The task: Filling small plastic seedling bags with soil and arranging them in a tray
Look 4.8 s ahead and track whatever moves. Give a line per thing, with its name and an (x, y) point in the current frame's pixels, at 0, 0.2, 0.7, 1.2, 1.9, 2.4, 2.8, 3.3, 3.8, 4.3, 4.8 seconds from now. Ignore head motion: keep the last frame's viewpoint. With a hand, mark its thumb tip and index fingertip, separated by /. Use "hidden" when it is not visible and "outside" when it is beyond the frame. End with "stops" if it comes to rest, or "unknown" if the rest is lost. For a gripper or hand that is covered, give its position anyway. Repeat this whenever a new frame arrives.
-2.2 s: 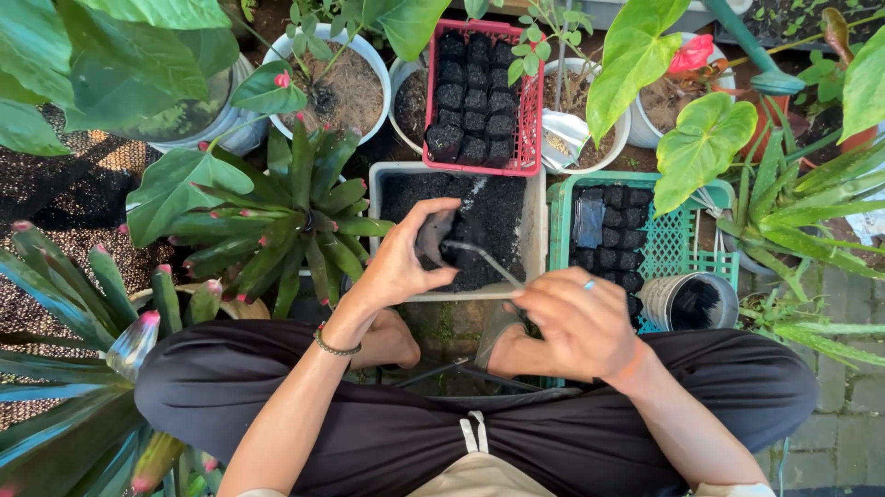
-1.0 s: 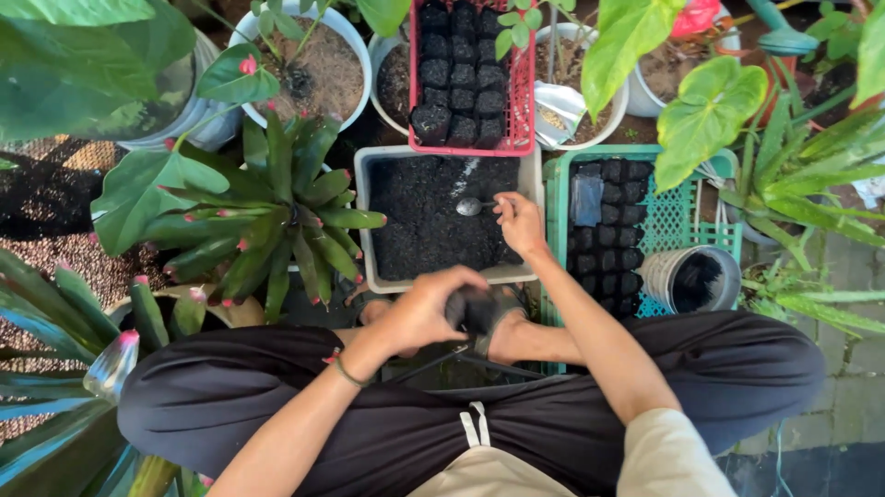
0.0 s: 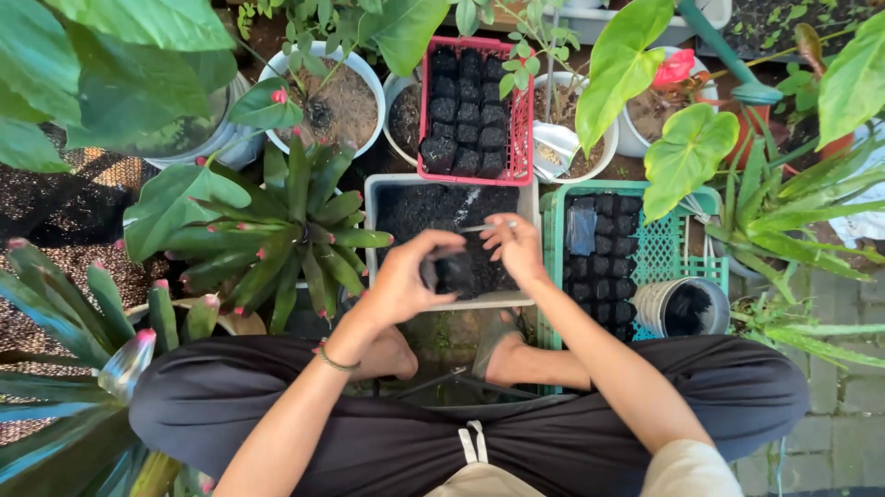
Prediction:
small black plastic seedling bag: (449, 273) (423, 254) (436, 250) (457, 264) stops
metal spoon: (483, 228) (501, 216) (555, 251) (526, 275) (494, 290) (495, 299) (497, 283) (484, 292) stops
left hand: (458, 298)/(463, 239) (443, 276)/(439, 221) (457, 275)/(451, 220) (468, 289)/(469, 229) (471, 285)/(469, 225) (467, 279)/(463, 225) (476, 289)/(469, 223) (469, 290)/(467, 232) (471, 289)/(454, 236) (474, 285)/(466, 230) (475, 286)/(469, 235)
right hand: (502, 218)/(489, 220) (539, 204)/(523, 206) (607, 244)/(585, 244) (559, 276)/(537, 278) (527, 335)/(511, 322) (518, 348)/(506, 331) (523, 339)/(512, 310) (510, 331)/(497, 318) (522, 334)/(498, 325) (531, 348)/(494, 333) (523, 341)/(492, 325)

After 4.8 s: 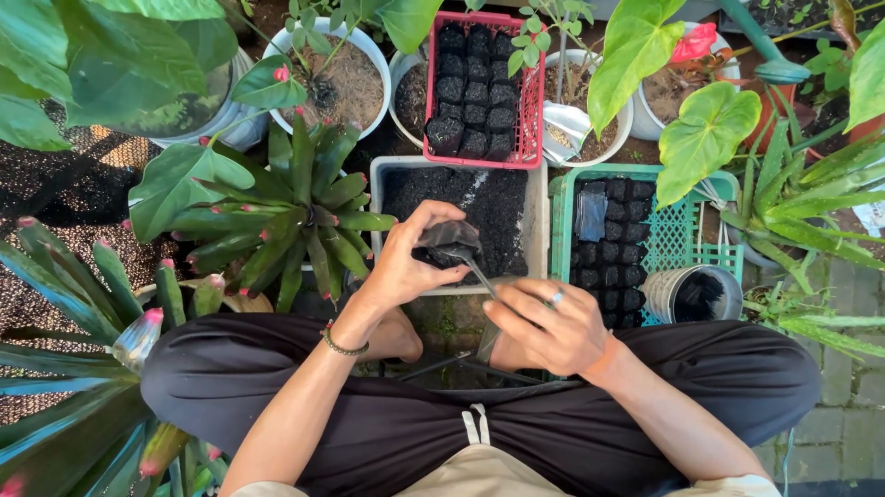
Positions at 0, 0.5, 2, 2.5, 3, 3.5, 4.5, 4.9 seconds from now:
small black plastic seedling bag: (447, 244) (449, 249) (472, 250) (464, 262) (464, 254) (473, 262) (432, 235) (397, 223)
metal spoon: (480, 273) (485, 263) hidden hidden hidden hidden (524, 199) (500, 197)
left hand: (471, 268)/(466, 215) (477, 273)/(469, 205) (477, 273)/(471, 224) (472, 268)/(490, 230) (477, 271)/(482, 221) (473, 286)/(486, 213) (453, 260)/(436, 192) (427, 243)/(414, 181)
right hand: (515, 322)/(484, 306) (510, 316)/(487, 294) (486, 262)/(485, 224) (471, 258)/(466, 243) (484, 242)/(477, 234) (485, 244)/(484, 245) (563, 204)/(540, 201) (519, 194)/(512, 191)

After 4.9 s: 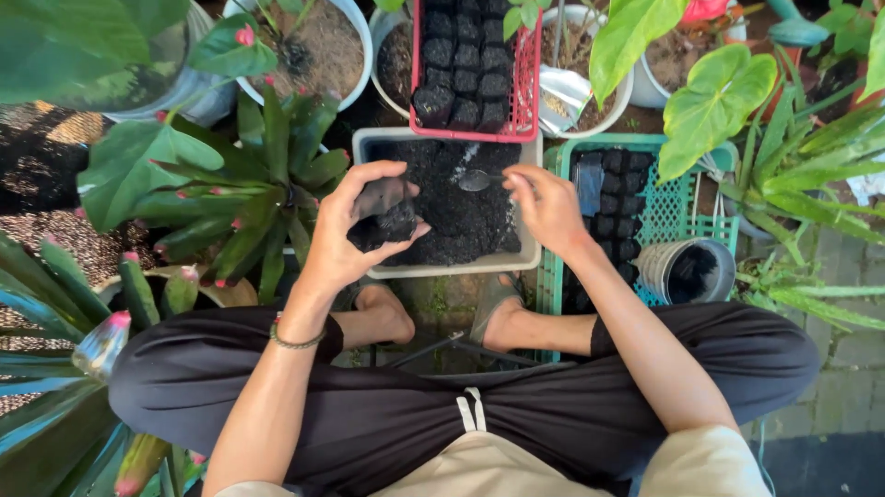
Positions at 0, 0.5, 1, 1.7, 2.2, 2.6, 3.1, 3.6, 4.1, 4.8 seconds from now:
small black plastic seedling bag: (387, 214) (463, 334) (476, 331) (419, 217) (442, 207) (462, 223) (444, 229) (428, 219) stops
metal spoon: (495, 179) (477, 202) (463, 216) (536, 162) (566, 213) (533, 223) (481, 233) (482, 237) (484, 241) (473, 248)
left hand: (421, 234)/(406, 168) (452, 355)/(479, 313) (470, 354)/(497, 311) (443, 248)/(437, 178) (460, 241)/(454, 167) (460, 248)/(463, 183) (465, 257)/(471, 185) (457, 245)/(451, 175) (456, 248)/(444, 190) (454, 247)/(438, 190)
right hand: (516, 176)/(508, 173) (495, 196)/(487, 200) (487, 207)/(472, 212) (596, 137)/(570, 146) (631, 192)/(603, 204) (578, 203)/(558, 213) (510, 267)/(496, 256) (520, 285)/(489, 276) (502, 283)/(498, 284) (508, 288)/(477, 287)

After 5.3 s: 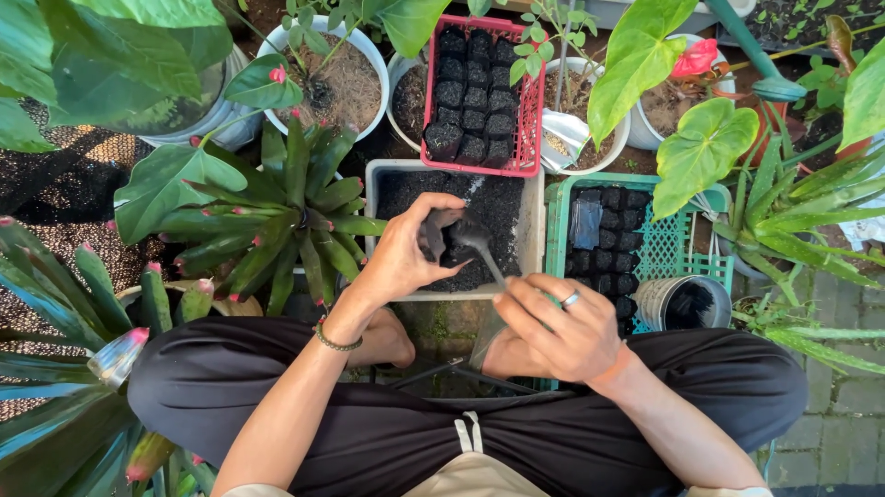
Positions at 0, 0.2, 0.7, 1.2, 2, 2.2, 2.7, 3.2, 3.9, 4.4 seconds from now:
small black plastic seedling bag: (442, 239) (447, 242) (446, 245) (449, 246) (445, 238) (446, 234) (447, 233) (449, 242) (436, 262) (485, 310)
metal spoon: (491, 262) (486, 277) (481, 268) (479, 271) (482, 273) (492, 257) (491, 258) (512, 239) (497, 209) (468, 222)
left hand: (464, 264)/(459, 204) (468, 269)/(458, 210) (469, 272)/(470, 210) (467, 273)/(459, 216) (466, 260)/(451, 210) (467, 257)/(443, 208) (462, 265)/(463, 198) (469, 266)/(462, 199) (436, 284)/(452, 237) (478, 333)/(499, 294)
right hand: (510, 315)/(499, 294) (520, 332)/(492, 314) (512, 318)/(487, 301) (511, 318)/(485, 305) (516, 325)/(487, 307) (515, 311)/(491, 295) (518, 310)/(492, 294) (602, 294)/(557, 295) (516, 204)/(507, 202) (481, 219)/(473, 220)

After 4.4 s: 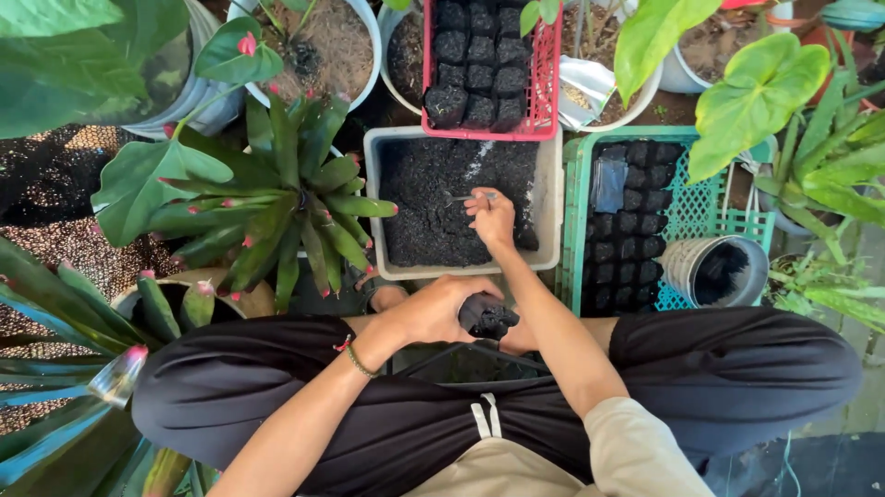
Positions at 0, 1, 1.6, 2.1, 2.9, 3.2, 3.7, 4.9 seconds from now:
small black plastic seedling bag: (485, 316) (416, 245) (442, 260) (452, 269) (439, 265) (440, 261) stops
metal spoon: (467, 197) (561, 209) (529, 270) (490, 288) (483, 337) (485, 320) (486, 308) (479, 330)
left hand: (479, 343)/(500, 298) (437, 273)/(427, 210) (455, 290)/(458, 225) (471, 297)/(468, 232) (464, 293)/(454, 227) (468, 290)/(459, 220) (468, 285)/(458, 220) (464, 284)/(447, 222)
right hand: (481, 194)/(473, 195) (615, 200)/(593, 197) (571, 266)/(555, 268) (519, 334)/(508, 325) (529, 413)/(501, 374) (522, 392)/(492, 355) (522, 379)/(496, 346) (522, 405)/(495, 367)

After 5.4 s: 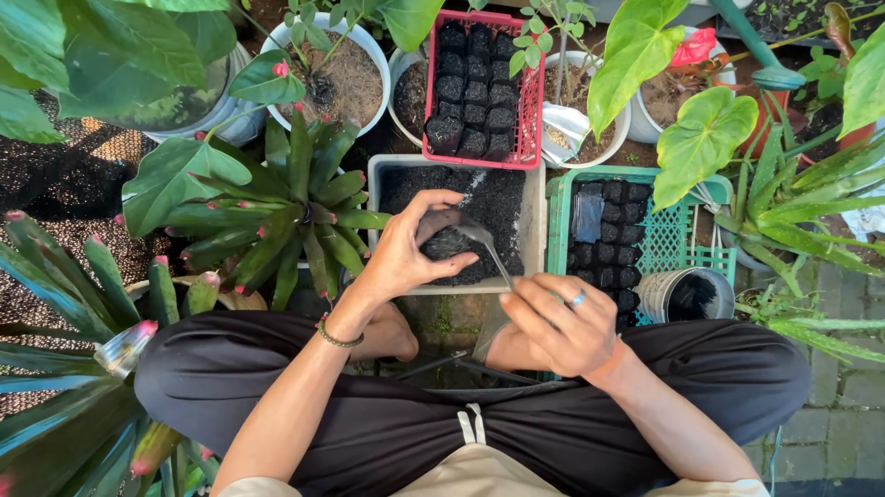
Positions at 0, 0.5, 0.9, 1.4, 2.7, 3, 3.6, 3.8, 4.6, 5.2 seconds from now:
metal spoon: (496, 258) (486, 269) (484, 274) (490, 267) (480, 273) (493, 258) (477, 269) (473, 271) (489, 265) (514, 251)
right hand: (527, 309)/(500, 294) (520, 315)/(490, 301) (513, 309)/(489, 303) (525, 313)/(497, 302) (521, 320)/(488, 309) (512, 301)/(495, 291) (503, 312)/(484, 300) (500, 314)/(482, 300) (516, 309)/(499, 298) (553, 260)/(521, 253)

